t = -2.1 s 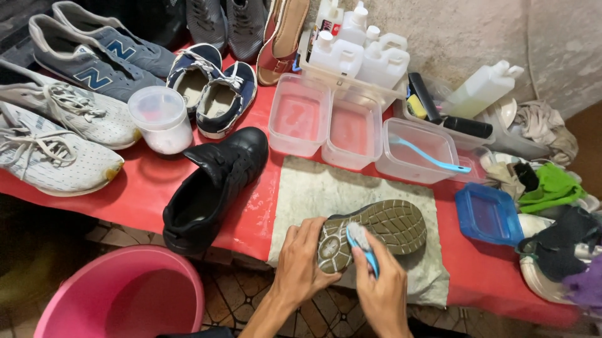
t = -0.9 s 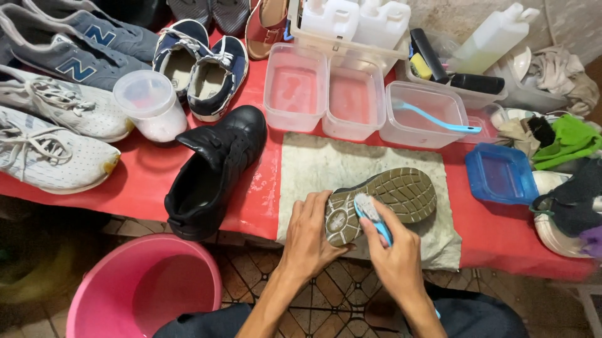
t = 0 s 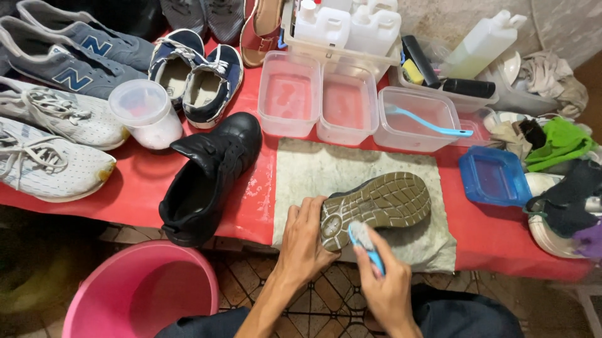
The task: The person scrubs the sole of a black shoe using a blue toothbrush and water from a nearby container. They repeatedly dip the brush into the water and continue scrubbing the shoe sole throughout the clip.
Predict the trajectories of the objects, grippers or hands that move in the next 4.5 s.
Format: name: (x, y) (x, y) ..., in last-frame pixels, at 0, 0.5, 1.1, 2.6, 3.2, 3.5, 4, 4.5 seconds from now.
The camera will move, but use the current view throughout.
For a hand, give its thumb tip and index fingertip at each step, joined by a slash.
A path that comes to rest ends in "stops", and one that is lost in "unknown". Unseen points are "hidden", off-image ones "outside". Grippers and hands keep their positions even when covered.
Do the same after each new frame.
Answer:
blue toothbrush with white bristles: (373, 256) (377, 244) (373, 262) (374, 231) (375, 253) (372, 231) (374, 250) (374, 254)
right hand: (357, 253)/(365, 225) (361, 237)/(369, 213) (355, 250)/(363, 231) (354, 218)/(362, 209) (357, 240)/(362, 230) (353, 219)/(360, 210) (355, 239)/(361, 226) (357, 243)/(362, 229)

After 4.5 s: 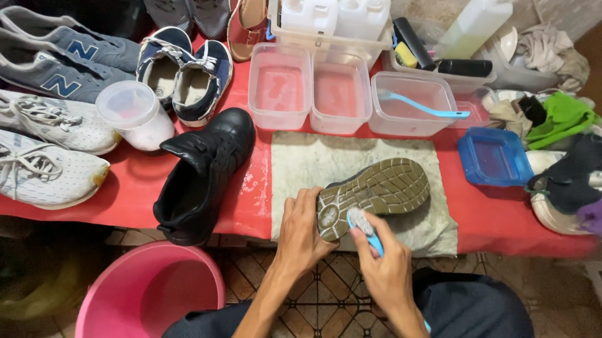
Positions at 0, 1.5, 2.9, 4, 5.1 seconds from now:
blue toothbrush with white bristles: (373, 241) (375, 245) (373, 259) (375, 243) (368, 205)
right hand: (356, 231)/(361, 217) (356, 235)/(362, 217) (356, 246)/(364, 228) (355, 234)/(362, 215) (349, 194)/(356, 177)

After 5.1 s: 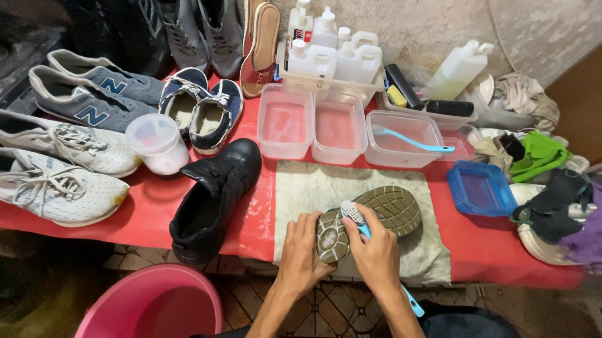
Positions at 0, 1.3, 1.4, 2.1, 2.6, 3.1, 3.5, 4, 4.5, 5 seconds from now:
blue toothbrush with white bristles: (364, 231) (363, 226) (367, 244) (366, 279) (368, 287) (416, 153) (416, 137) (428, 163) (371, 225) (367, 232)
left hand: (331, 264)/(322, 215) (330, 260)/(321, 214) (331, 262)/(320, 214) (336, 258)/(322, 215) (335, 259)/(322, 216) (332, 260)/(323, 213) (333, 260)/(323, 212) (345, 260)/(314, 211) (337, 259)/(319, 214) (333, 265)/(316, 214)
right hand: (347, 220)/(353, 205) (344, 216)/(351, 202) (349, 236)/(354, 220) (348, 269)/(355, 250) (349, 276)/(355, 258) (407, 150)/(408, 141) (407, 132)/(410, 125) (416, 159)/(422, 149) (353, 225)/(357, 202) (343, 229)/(347, 208)

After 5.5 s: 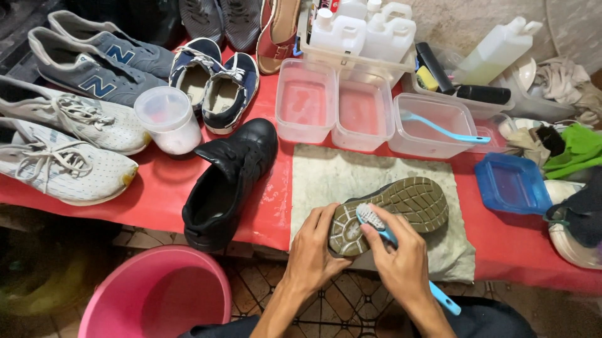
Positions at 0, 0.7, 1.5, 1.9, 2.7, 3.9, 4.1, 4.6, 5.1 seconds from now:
blue toothbrush with white bristles: (388, 235) (389, 235) (388, 225) (390, 230) (387, 267) (396, 258) (398, 256) (404, 259) (385, 265)
right hand: (364, 227)/(367, 207) (368, 226)/(374, 208) (367, 221)/(374, 204) (367, 221)/(374, 200) (366, 260)/(368, 237) (373, 253)/(373, 231) (375, 253)/(374, 231) (382, 257)/(380, 234) (362, 261)/(367, 235)

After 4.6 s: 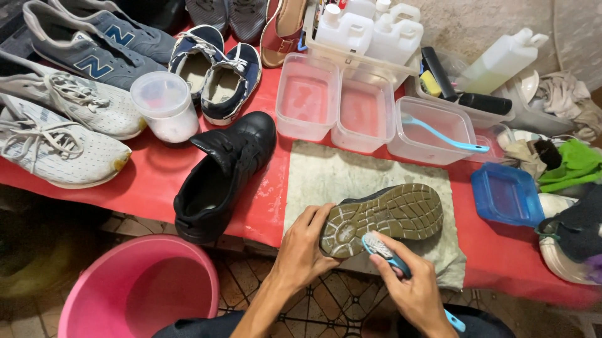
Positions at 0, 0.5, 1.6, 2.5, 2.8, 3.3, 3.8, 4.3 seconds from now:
blue toothbrush with white bristles: (395, 261) (376, 267) (369, 255) (364, 230) (363, 224) (366, 251) (357, 221) (367, 250)
right hand: (373, 258)/(372, 235) (353, 261)/(359, 236) (347, 247)/(356, 223) (343, 223)/(346, 201) (343, 218)/(346, 197) (345, 244)/(349, 221) (337, 213)/(341, 194) (346, 243)/(351, 219)

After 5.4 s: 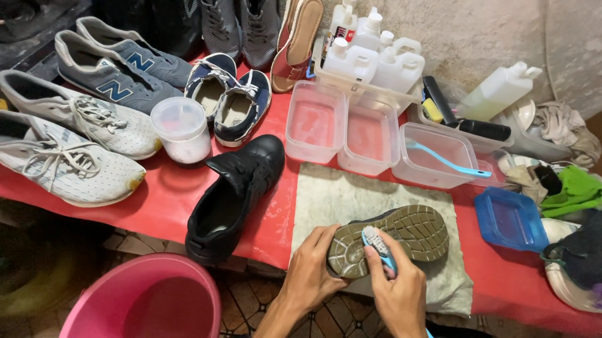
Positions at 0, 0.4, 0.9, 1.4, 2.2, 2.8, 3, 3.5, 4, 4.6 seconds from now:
blue toothbrush with white bristles: (388, 260) (371, 263) (365, 265) (366, 269) (361, 287) (358, 280) (367, 264) (382, 268) (360, 256) (385, 263)
left hand: (351, 278)/(343, 225) (349, 276)/(341, 226) (353, 274)/(339, 226) (356, 274)/(339, 226) (341, 270)/(339, 227) (345, 268)/(338, 229) (352, 272)/(341, 228) (354, 277)/(334, 219) (350, 274)/(328, 214) (354, 276)/(332, 219)
right hand: (369, 249)/(373, 232) (351, 254)/(359, 229) (343, 260)/(347, 233) (342, 267)/(345, 238) (339, 284)/(343, 253) (337, 274)/(343, 243) (344, 258)/(347, 236) (355, 267)/(355, 242) (334, 256)/(335, 231) (357, 262)/(358, 241)

